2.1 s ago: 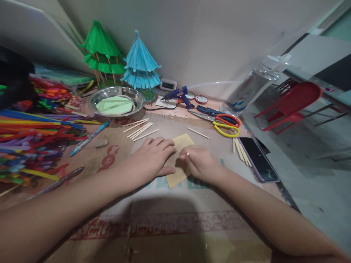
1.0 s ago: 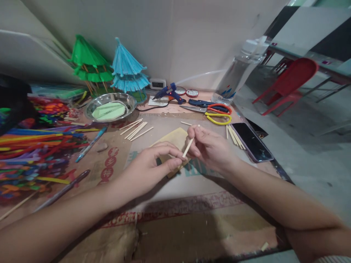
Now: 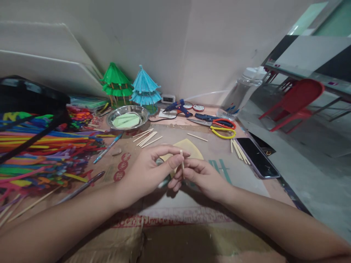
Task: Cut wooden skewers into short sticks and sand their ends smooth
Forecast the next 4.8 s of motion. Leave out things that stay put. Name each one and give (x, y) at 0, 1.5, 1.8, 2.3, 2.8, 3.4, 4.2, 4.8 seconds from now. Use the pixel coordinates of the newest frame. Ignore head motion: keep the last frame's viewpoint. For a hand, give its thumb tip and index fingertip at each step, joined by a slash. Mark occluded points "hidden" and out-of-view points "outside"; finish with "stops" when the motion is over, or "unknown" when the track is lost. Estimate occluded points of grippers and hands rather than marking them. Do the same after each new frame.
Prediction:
short wooden stick: (182, 161) hidden (202, 125) stops
short wooden stick: (152, 142) hidden (193, 156) (192, 169) (190, 164) (192, 162) (194, 154) (186, 165)
right hand: (183, 170)/(178, 179) (190, 147)/(185, 147) (189, 155)/(185, 163) (187, 162)/(187, 168) (190, 153)/(189, 161) (189, 163)/(189, 165) (192, 155)/(188, 159) (184, 162)/(185, 167)

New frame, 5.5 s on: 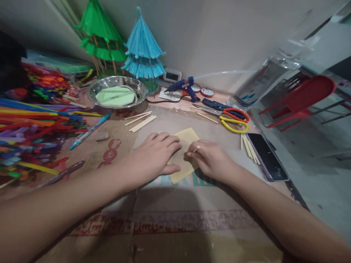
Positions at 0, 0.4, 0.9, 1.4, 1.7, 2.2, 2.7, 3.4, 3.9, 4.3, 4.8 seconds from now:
short wooden stick: (194, 150) (187, 164) (188, 164) (189, 161) (188, 154) (189, 153) (189, 147) (215, 141) (211, 159) (202, 173) (204, 174)
left hand: (180, 168)/(180, 149) (181, 169)/(180, 149) (180, 169)/(180, 149) (180, 169)/(180, 150) (180, 169)/(180, 150) (180, 169)/(180, 150) (180, 168)/(179, 150) (184, 164)/(184, 148) (200, 161)/(201, 163) (206, 164)/(197, 164) (205, 163)/(202, 163)
right hand: (187, 160)/(187, 166) (186, 160)/(186, 166) (186, 160)/(185, 166) (185, 157)/(185, 165) (185, 157)/(185, 164) (185, 158)/(185, 166) (185, 152)/(184, 160) (218, 138)/(208, 143) (215, 161)/(203, 163) (202, 197)/(177, 200) (204, 215)/(183, 210)

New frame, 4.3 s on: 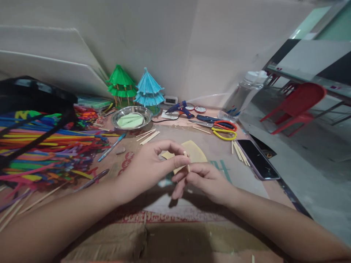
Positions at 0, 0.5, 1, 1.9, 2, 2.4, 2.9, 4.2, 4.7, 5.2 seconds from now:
short wooden stick: (187, 163) (188, 164) (188, 163) (169, 130) (168, 130) (175, 136) stops
scissors with yellow and red handles: (213, 127) (213, 127) (213, 127) (218, 122) (222, 122) (205, 160) (201, 160) (199, 160) (203, 165) (204, 165)
left hand: (188, 157)/(184, 159) (188, 157)/(189, 159) (189, 156)/(189, 157) (169, 128)/(178, 136) (169, 129)/(176, 137) (169, 138)/(172, 138) (170, 139)/(173, 138) (169, 142)/(171, 143) (167, 141)/(169, 142) (166, 141)/(168, 141)
right hand: (186, 175)/(174, 183) (186, 182)/(178, 188) (179, 179)/(174, 187) (219, 131)/(220, 118) (218, 132)/(220, 116) (202, 174)/(190, 151) (198, 178)/(185, 154) (189, 176)/(185, 159) (191, 183)/(184, 158) (192, 184)/(183, 157)

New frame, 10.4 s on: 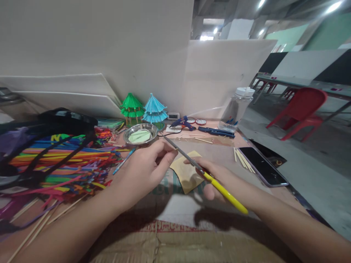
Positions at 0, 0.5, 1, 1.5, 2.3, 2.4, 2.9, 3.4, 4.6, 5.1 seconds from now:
short wooden stick: (175, 150) (176, 149) (173, 158) (174, 143) (178, 148) (177, 148) (177, 149) (176, 148) (177, 150) (176, 147)
scissors with yellow and red handles: (202, 172) (203, 165) (209, 149) (211, 159) (207, 169) (207, 170) (208, 171) (205, 170) (206, 171) (211, 162)
left hand: (172, 153)/(171, 157) (175, 148)/(175, 154) (181, 152)/(172, 147) (174, 145)/(176, 149) (175, 151)/(175, 152) (174, 152)/(174, 153) (170, 154)/(171, 157) (175, 151)/(173, 153) (176, 152)/(175, 157) (175, 148)/(174, 153)
right hand: (199, 184)/(185, 167) (192, 177)/(189, 163) (201, 155)/(207, 153) (202, 169)/(199, 156) (202, 188)/(191, 170) (201, 188)/(189, 167) (201, 187)/(191, 173) (201, 188)/(189, 168) (191, 183)/(188, 166) (198, 176)/(194, 161)

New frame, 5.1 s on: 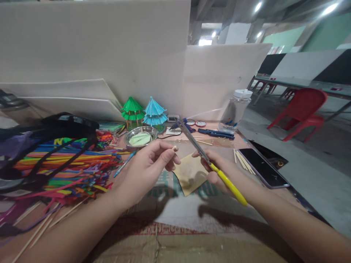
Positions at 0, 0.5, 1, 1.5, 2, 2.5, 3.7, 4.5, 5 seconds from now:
short wooden stick: (174, 149) (176, 151) (175, 153) (176, 153) (175, 152) (176, 151) (173, 160) (180, 169) (205, 155)
scissors with yellow and red handles: (210, 164) (206, 172) (206, 173) (204, 174) (205, 175) (205, 175) (212, 149) (212, 142) (209, 144)
left hand: (174, 150)/(173, 155) (175, 153)/(173, 158) (173, 155)/(172, 159) (175, 154)/(175, 158) (173, 155)/(171, 160) (174, 154)/(172, 160) (179, 154)/(175, 148) (182, 150)/(178, 154) (189, 170)/(187, 164)
right hand: (197, 178)/(193, 163) (196, 189)/(188, 167) (197, 190)/(192, 177) (201, 190)/(187, 174) (198, 191)/(189, 175) (200, 192)/(187, 172) (207, 154)/(205, 144) (214, 141)/(212, 133) (199, 155)/(196, 162)

